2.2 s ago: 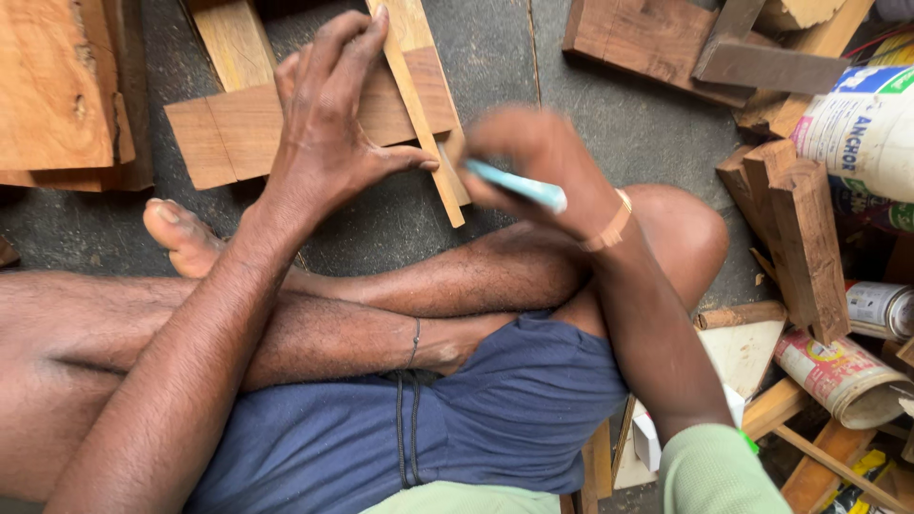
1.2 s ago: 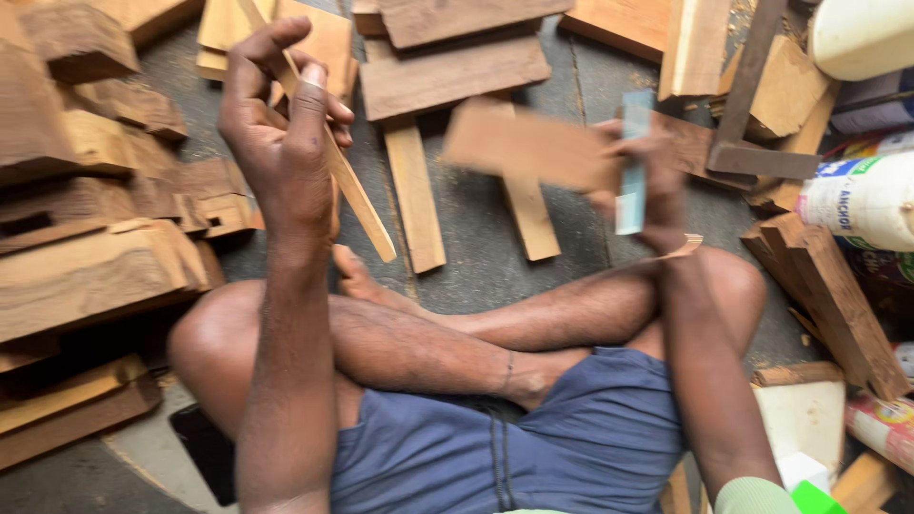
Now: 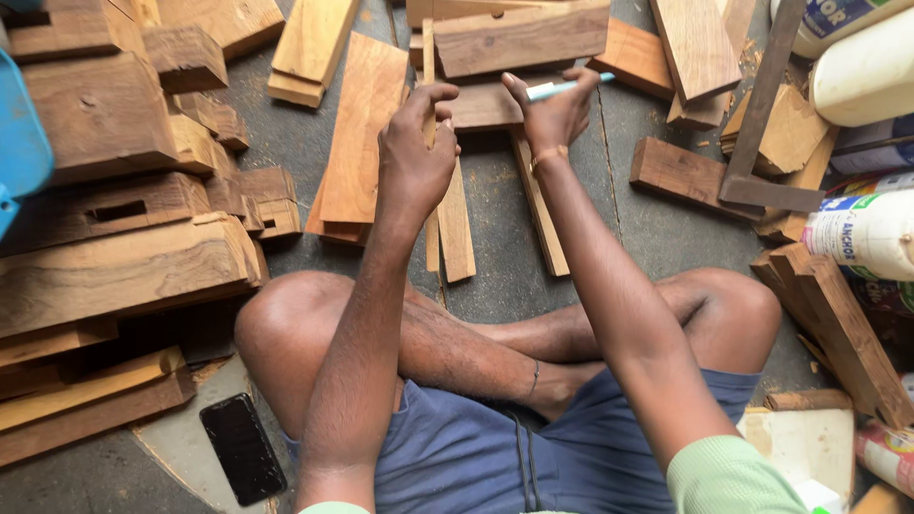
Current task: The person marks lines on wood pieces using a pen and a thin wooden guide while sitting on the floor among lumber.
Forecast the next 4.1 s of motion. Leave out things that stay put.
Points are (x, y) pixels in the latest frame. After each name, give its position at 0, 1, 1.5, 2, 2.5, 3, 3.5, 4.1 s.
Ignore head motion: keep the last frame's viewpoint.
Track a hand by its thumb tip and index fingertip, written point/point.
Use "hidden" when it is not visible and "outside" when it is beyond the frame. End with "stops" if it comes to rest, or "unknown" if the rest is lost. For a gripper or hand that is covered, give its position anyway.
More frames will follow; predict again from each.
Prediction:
light blue pen: (568, 86) (591, 190) (504, 235) (497, 237) (520, 237) (586, 186) (565, 199) (505, 239)
thin wooden guide strip: (430, 143) (447, 215) (453, 223) (455, 225) (460, 215) (443, 190) (431, 182) (435, 185)
flat brown wooden board: (507, 103) (515, 225) (517, 230) (525, 227) (537, 239) (558, 217) (542, 230) (510, 222)
left hand: (445, 125)/(450, 90) (450, 208)/(471, 166) (455, 208)/(455, 178) (461, 289)/(462, 216) (463, 233)/(460, 201) (451, 213)/(441, 164) (450, 204)/(435, 158) (430, 220)/(424, 161)
right hand: (501, 82)/(569, 77) (532, 201)/(589, 168) (481, 272)/(485, 233) (477, 270)/(478, 230) (491, 240)/(486, 217) (551, 185)/(542, 169) (534, 204)/(529, 178) (498, 234)/(477, 223)

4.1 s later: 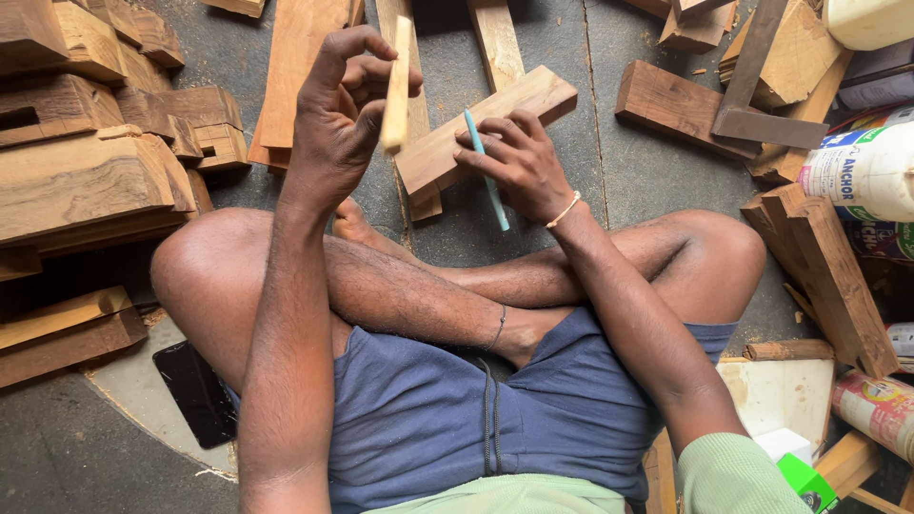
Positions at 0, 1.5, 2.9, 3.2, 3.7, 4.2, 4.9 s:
light blue pen: (487, 170) (506, 155) (484, 152) (484, 154) (493, 131) (487, 144) (479, 151)
left hand: (391, 122)/(388, 57) (421, 171)/(392, 99) (420, 178)/(400, 75) (419, 179)/(401, 76) (420, 172)/(412, 99) (400, 161)/(398, 128) (400, 161)/(397, 121)
right hand: (480, 165)/(457, 151) (471, 150)/(458, 138) (442, 170)/(445, 163) (442, 168)/(445, 163) (448, 149)/(447, 142) (434, 139)/(443, 139) (426, 139)/(440, 140)

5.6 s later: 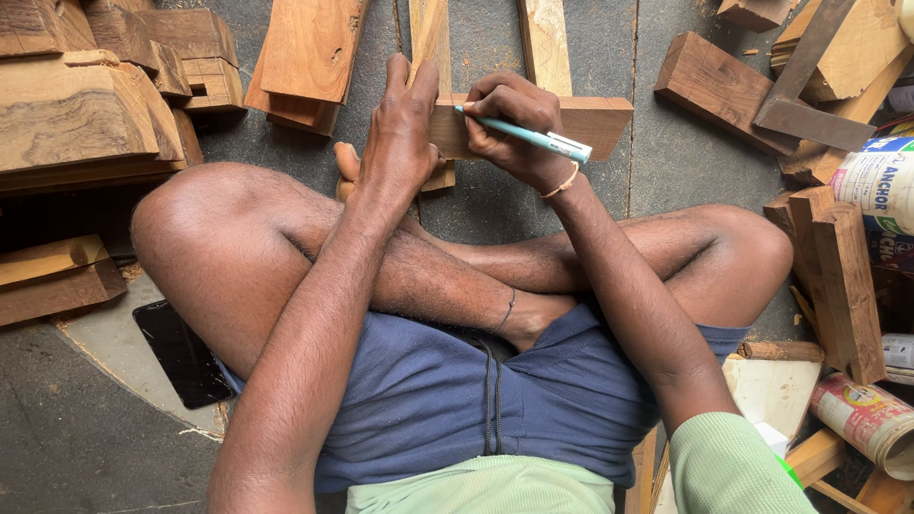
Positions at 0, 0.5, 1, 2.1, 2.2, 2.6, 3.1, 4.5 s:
light blue pen: (524, 134) (541, 121) (673, 151) (657, 155) (655, 154) (654, 153) (655, 153) (666, 144)
thin wooden guide strip: (420, 56) (420, 56) (411, 53) (401, 57) stops
flat brown wooden board: (524, 128) (524, 128) (512, 118) (506, 114) (505, 114) (507, 111) (507, 111) (502, 124)
left hand: (427, 130)/(432, 89) (425, 133)/(430, 96) (433, 142)/(420, 86) (435, 149)/(413, 88) (434, 149)/(412, 88) (435, 150)/(413, 88) (436, 148)/(414, 87) (422, 136)/(411, 81)
right hand: (463, 115)/(482, 118) (480, 106)/(490, 105) (609, 151)/(608, 140) (597, 147)/(607, 147) (597, 148)/(605, 146) (594, 147)/(604, 145) (596, 146)/(604, 144) (612, 119)/(618, 112)

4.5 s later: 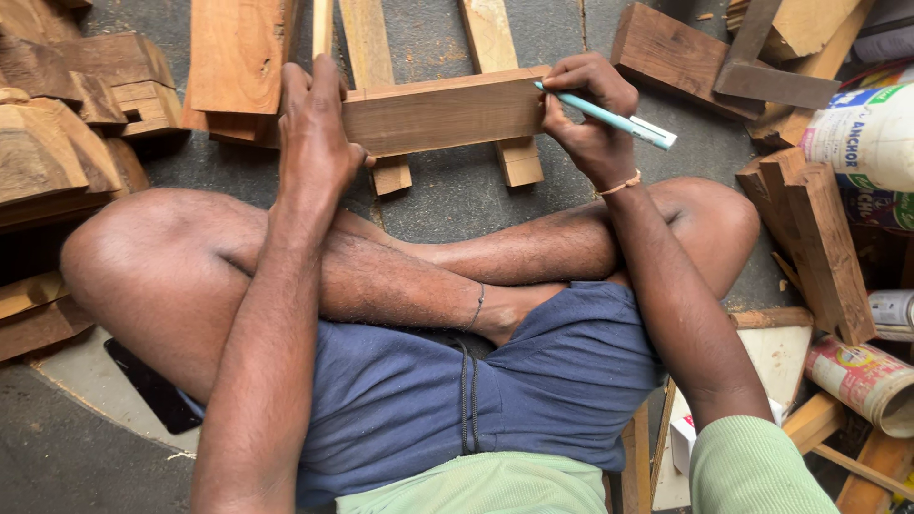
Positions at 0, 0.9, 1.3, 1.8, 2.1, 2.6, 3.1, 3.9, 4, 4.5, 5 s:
light blue pen: (606, 116) (609, 115) (608, 114) (610, 113) (610, 110) (509, 103) (534, 89) (520, 84) (520, 85) (545, 108) (461, 71)
thin wooden guide strip: (323, 50) (323, 53) (323, 54) (324, 53) (325, 52) (333, 74) (393, 93) (389, 102) (388, 102) (376, 104) (382, 96)
flat brown wooden board: (443, 113) (445, 113) (445, 112) (446, 111) (446, 110) (442, 99) (459, 89) (458, 76) (456, 77) (465, 66) (465, 66)
left hand: (362, 134)/(338, 79) (369, 143)/(345, 87) (369, 147)/(345, 87) (370, 147)/(346, 87) (370, 145)/(347, 87) (368, 127)/(348, 75) (401, 93)/(375, 20) (390, 116)/(369, 61) (389, 123)/(364, 57) (375, 118)/(340, 33) (385, 126)/(368, 16)
right hand: (549, 95)/(552, 87) (549, 89)/(558, 88) (549, 89)/(557, 87) (550, 90)/(557, 88) (551, 91)/(558, 89) (473, 154)/(486, 64) (507, 142)/(512, 60) (493, 121)/(502, 49) (493, 120)/(501, 50) (494, 106)/(504, 77) (418, 51)/(412, 37)

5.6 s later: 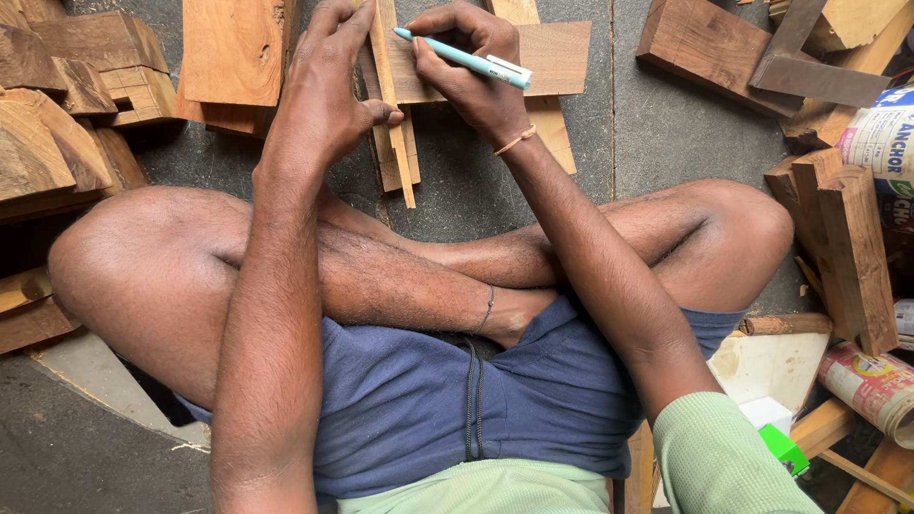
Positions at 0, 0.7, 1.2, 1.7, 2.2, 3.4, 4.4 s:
light blue pen: (463, 59) (456, 63) (452, 65) (451, 66) (450, 67) (466, 71) (599, 87)
left hand: (404, 122)/outside (402, 121)/(379, 8) (405, 123)/(385, 16) (408, 122)/(382, 16) (408, 122)/(385, 23) (405, 121)/(380, 23) (416, 123)/(396, 4)
right hand: (417, 43)/(414, 31) (412, 48)/(411, 32) (413, 48)/(411, 33) (410, 49)/(410, 35) (410, 54)/(411, 40) (423, 54)/(419, 38) (557, 118)/(578, 37)

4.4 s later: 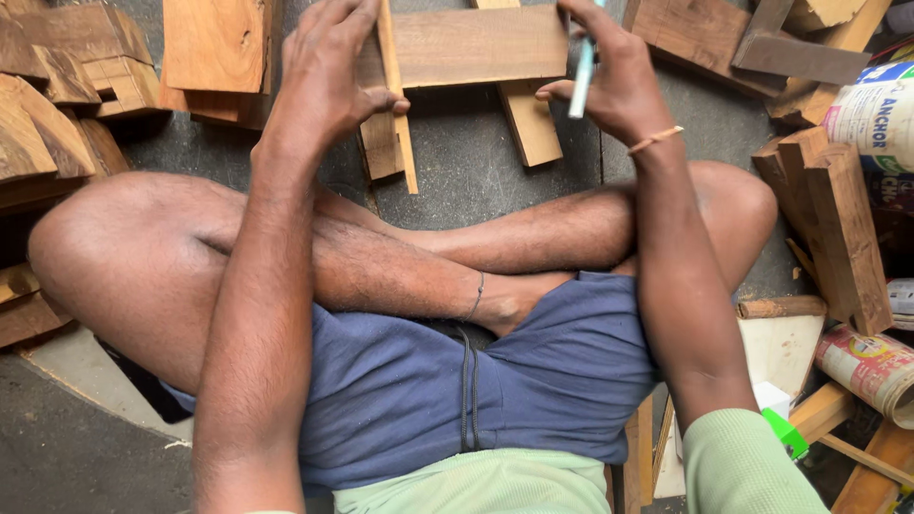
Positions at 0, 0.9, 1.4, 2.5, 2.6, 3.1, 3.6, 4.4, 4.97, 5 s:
light blue pen: (584, 64) (682, 15) (572, 51) (559, 78) (559, 113) (565, 45) (626, 47) (569, 26) (552, 46) (550, 45)
thin wooden guide strip: (396, 81) (517, 52) (516, 52) (512, 49) (513, 48) (514, 47) (513, 45) outside outside outside
flat brown wooden board: (461, 47) (434, 46) (428, 43) (428, 43) (428, 43) (428, 43) (428, 43) (445, 71) (436, 84) (435, 85)
left hand: (404, 110)/outside (511, 116)/outside (509, 112)/outside (506, 112)/outside (506, 110)/outside (507, 110)/outside (507, 101)/outside outside outside outside
right hand: (545, 99)/(560, 15) outside (551, 37)/(549, 5) (539, 56)/(533, 38) (546, 108)/(536, 96) (545, 25)/outside (602, 35)/(588, 22) (511, 74)/(544, 9) (531, 66)/(533, 30) (532, 65)/(532, 28)

